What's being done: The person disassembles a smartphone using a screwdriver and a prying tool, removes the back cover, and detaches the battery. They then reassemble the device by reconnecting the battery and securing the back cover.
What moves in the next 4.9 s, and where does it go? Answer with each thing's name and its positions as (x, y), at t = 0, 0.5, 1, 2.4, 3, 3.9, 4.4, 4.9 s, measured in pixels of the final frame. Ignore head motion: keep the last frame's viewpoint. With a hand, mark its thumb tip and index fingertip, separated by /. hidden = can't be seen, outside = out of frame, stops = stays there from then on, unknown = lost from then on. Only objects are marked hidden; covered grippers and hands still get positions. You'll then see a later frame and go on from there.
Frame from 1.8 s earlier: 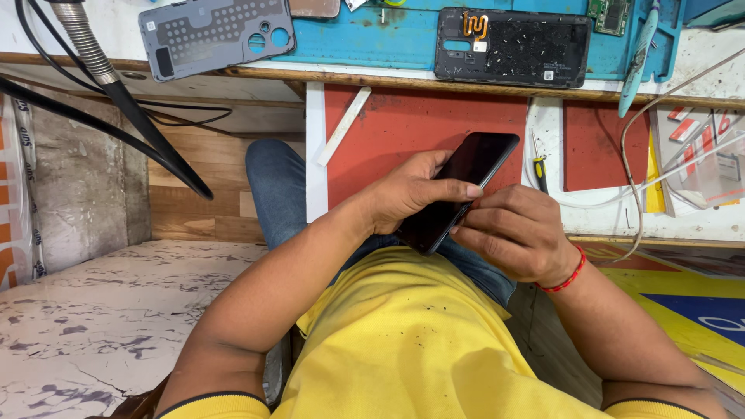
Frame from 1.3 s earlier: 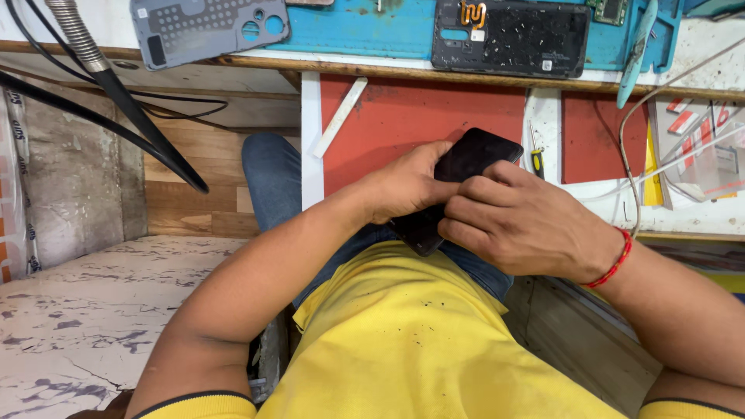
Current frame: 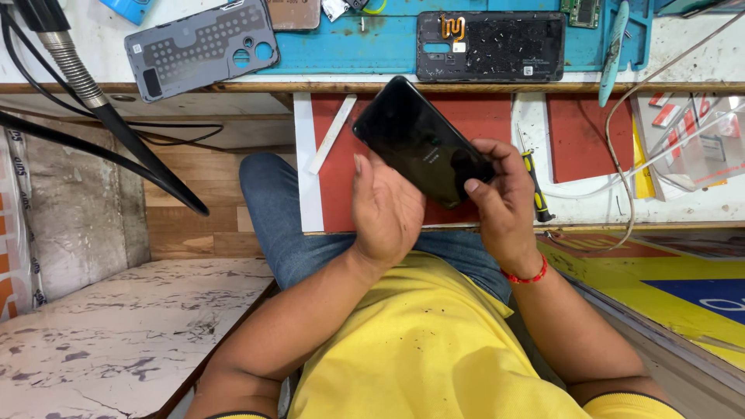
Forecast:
black smartphone: (424, 141) (438, 159) (439, 159) (450, 156) (435, 141) stops
left hand: (358, 154)/(402, 113) (381, 191)/(421, 137) (386, 192)/(430, 144) (403, 177)/(452, 153) (394, 155)/(450, 144) (395, 159)/(446, 142) (394, 160)/(438, 146) (397, 157)/(447, 140)
right hand: (471, 184)/(477, 147) (460, 157)/(484, 143) (480, 156)/(488, 142) (501, 153)/(523, 120) (434, 228)/(433, 200) (447, 214)/(469, 176) (446, 204)/(461, 165) (453, 207)/(477, 171)

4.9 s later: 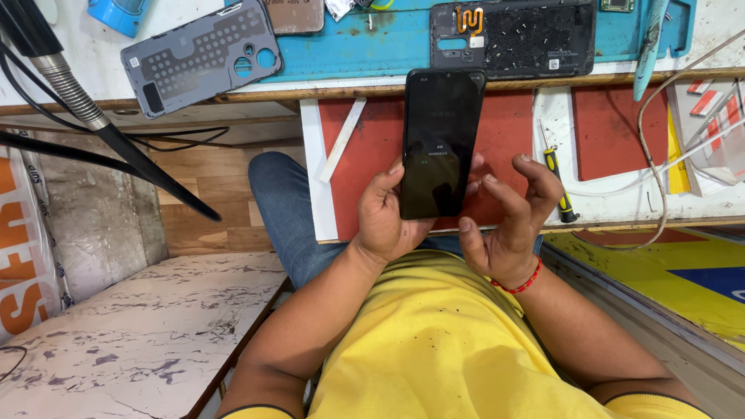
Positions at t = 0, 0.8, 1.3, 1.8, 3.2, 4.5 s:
black smartphone: (440, 144) (447, 143) (441, 193) (422, 180) (456, 210) (452, 205)
left hand: (399, 163)/(453, 141) (413, 166)/(454, 147) (411, 202)/(434, 180) (442, 219)/(405, 154) (464, 218)/(473, 197) (468, 213)/(462, 184)
right hand: (461, 212)/(485, 174) (476, 191)/(510, 148) (469, 200)/(469, 171) (449, 220)/(471, 200) (451, 255)/(452, 253) (469, 250)/(450, 238)

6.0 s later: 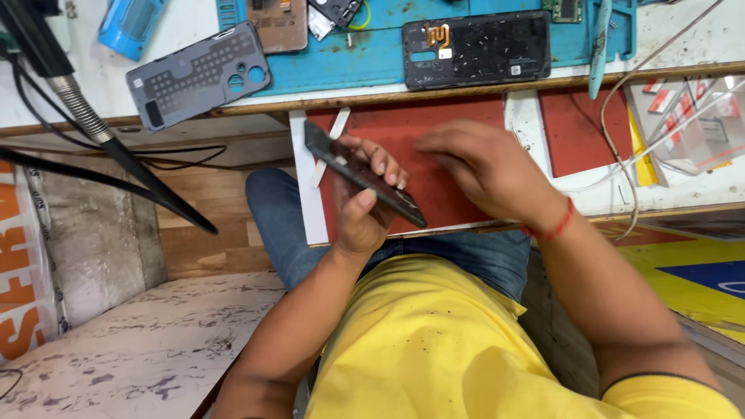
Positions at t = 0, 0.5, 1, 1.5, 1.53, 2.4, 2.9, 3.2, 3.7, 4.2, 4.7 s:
black smartphone: (365, 176) (310, 197) (387, 137) (378, 153) (380, 152) (390, 144) (389, 145) (388, 145) (382, 142) (388, 133) outside
white utility knife: (333, 137) (404, 151) (533, 175) (507, 201) (508, 200) (522, 184) (517, 201) (516, 205) (477, 234) (471, 167) (503, 59)
left hand: (368, 195)/(358, 143) (311, 217)/(317, 159) (414, 139)/(382, 122) (386, 157)/(372, 138) (388, 156)/(373, 136) (403, 147)/(384, 122) (405, 147)/(384, 130) (406, 147)/(384, 133) (406, 143)/(378, 136) (426, 135)/(382, 116) (518, 39)/outside
right hand: (441, 163)/(421, 143) (412, 161)/(407, 148) (508, 163)/(491, 152) (457, 192)/(454, 182) (456, 192)/(454, 182) (469, 180)/(475, 169) (456, 183)/(477, 176) (455, 181)/(475, 177) (438, 179)/(455, 190) (477, 159)/(463, 153) (486, 68)/(489, 65)

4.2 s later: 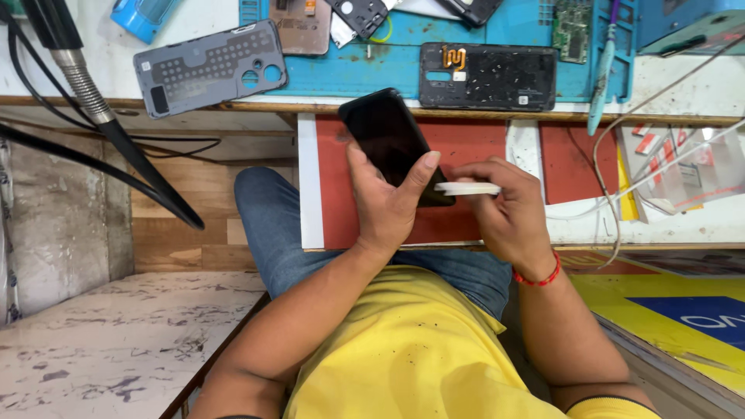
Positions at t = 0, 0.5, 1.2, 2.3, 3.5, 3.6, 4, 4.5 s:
black smartphone: (396, 148) (510, 29) (499, 24) (458, 13) (448, 219) (448, 220) (444, 219) (440, 216)
white utility knife: (468, 189) (508, 91) (513, 70) (522, 50) (550, 181) stops
left hand: (433, 155)/(390, 131) (529, 77)/(470, 10) (527, 57)/outside (489, 26)/outside (470, 199)/(471, 205) (472, 202)/(471, 204) (468, 202)/(464, 201) (465, 196)/(465, 198)
right hand: (475, 182)/(463, 175) (493, 98)/(495, 96) (504, 97)/(503, 103) (528, 84)/(538, 81) (449, 247)/(449, 253) (451, 248)/(450, 254) (456, 246)/(448, 255) (443, 246)/(435, 253)

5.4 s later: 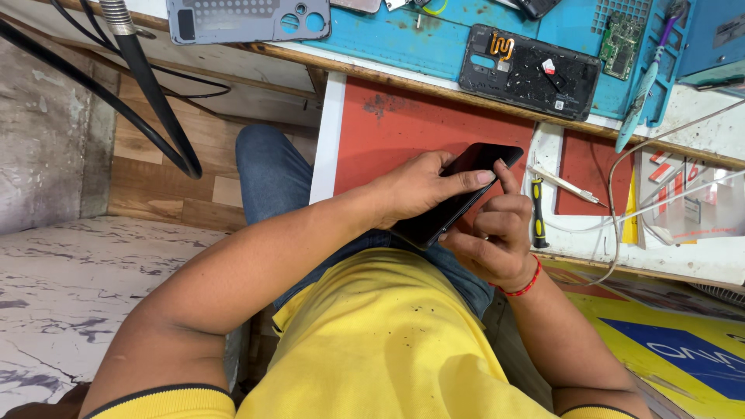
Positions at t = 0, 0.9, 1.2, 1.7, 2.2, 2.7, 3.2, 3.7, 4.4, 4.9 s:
black smartphone: (456, 196) (454, 196) (456, 196) (457, 194) (462, 201) (438, 168) (430, 164) (436, 167) (462, 173) (503, 142)
left hand: (486, 174)/(472, 184) (487, 177)/(470, 185) (487, 178)/(468, 188) (485, 175)/(469, 182) (481, 187)/(466, 171) (442, 158)/(433, 128) (441, 157)/(423, 125) (453, 163)/(431, 128) (486, 186)/(455, 132) (525, 180)/(504, 96)
right hand: (444, 225)/(444, 241) (447, 217)/(453, 232) (445, 213)/(467, 218) (445, 208)/(461, 215) (458, 227)/(487, 221) (469, 233)/(470, 220) (463, 222)/(465, 215) (463, 214)/(469, 211) (509, 152)/(522, 139) (558, 141)/(556, 123)

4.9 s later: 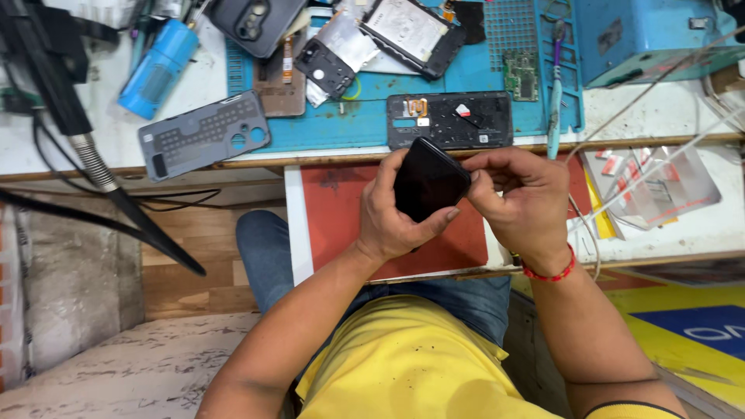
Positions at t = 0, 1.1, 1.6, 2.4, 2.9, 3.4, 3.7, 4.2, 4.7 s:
black smartphone: (430, 186) (443, 213) (396, 194) (416, 198) (416, 198) (409, 198) (413, 205) (409, 210) (413, 206)
yellow and black screwdriver: hidden hidden (505, 220) (461, 178) (466, 172) (458, 169) (465, 168) (463, 171) (470, 166)
left hand: (456, 214)/(417, 150) (449, 246)/(439, 179) (360, 160)/(425, 143) (393, 154)/(441, 134) (394, 151)/(440, 134) (396, 152)/(435, 133) (401, 156)/(435, 139) stops
right hand: (475, 172)/(468, 159) (479, 217)/(461, 173) (494, 229)/(508, 213) (482, 194)/(492, 185) (481, 186)/(489, 176) (472, 191)/(477, 174) (477, 196)/(480, 167) (484, 193)/(488, 174) (488, 187)/(499, 160)

